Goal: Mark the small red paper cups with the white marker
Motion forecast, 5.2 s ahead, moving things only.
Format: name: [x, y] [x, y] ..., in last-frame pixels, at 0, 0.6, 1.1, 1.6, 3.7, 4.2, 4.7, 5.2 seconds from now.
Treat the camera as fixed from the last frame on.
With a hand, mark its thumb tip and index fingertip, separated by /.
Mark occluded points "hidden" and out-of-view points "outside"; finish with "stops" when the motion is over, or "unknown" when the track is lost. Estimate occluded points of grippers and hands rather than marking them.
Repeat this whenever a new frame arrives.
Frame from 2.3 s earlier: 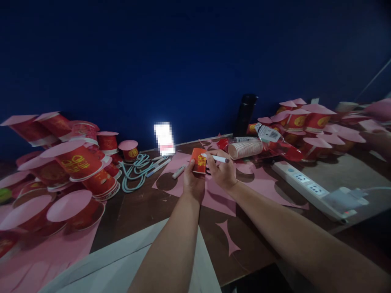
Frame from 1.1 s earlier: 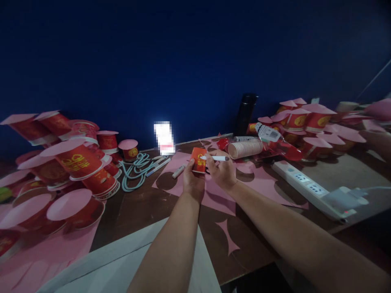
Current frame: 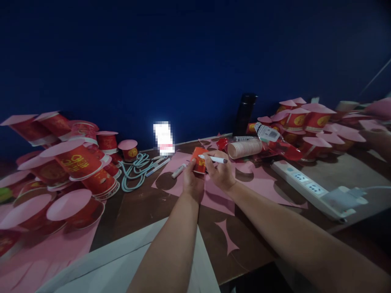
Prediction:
small red paper cup: [199, 160] [198, 160] [196, 160] [196, 159] [208, 155] [198, 156] stops
white marker: [213, 159] [213, 158] [214, 158] [217, 156] [221, 153] [221, 152] [213, 159] [214, 157]
right hand: [206, 156]/[204, 157] [207, 155]/[204, 156] [207, 155]/[204, 157] [210, 151]/[208, 145] [215, 147]/[211, 144] [216, 149]/[215, 139] [206, 159]/[202, 148] [208, 156]/[205, 150]

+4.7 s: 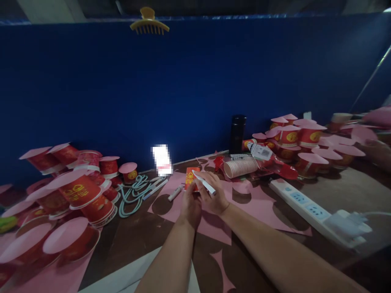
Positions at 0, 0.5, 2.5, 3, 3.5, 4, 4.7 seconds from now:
small red paper cup: [192, 179] [191, 180] [203, 172] [203, 173] [193, 173] stops
white marker: [205, 183] [206, 181] [213, 174] [213, 176] [214, 173] [204, 184] [204, 183]
right hand: [198, 183]/[194, 172] [200, 180]/[197, 174] [205, 170]/[206, 170] [204, 171]/[207, 169] [209, 170]/[210, 163] [198, 182]/[197, 178] [197, 181]/[197, 181]

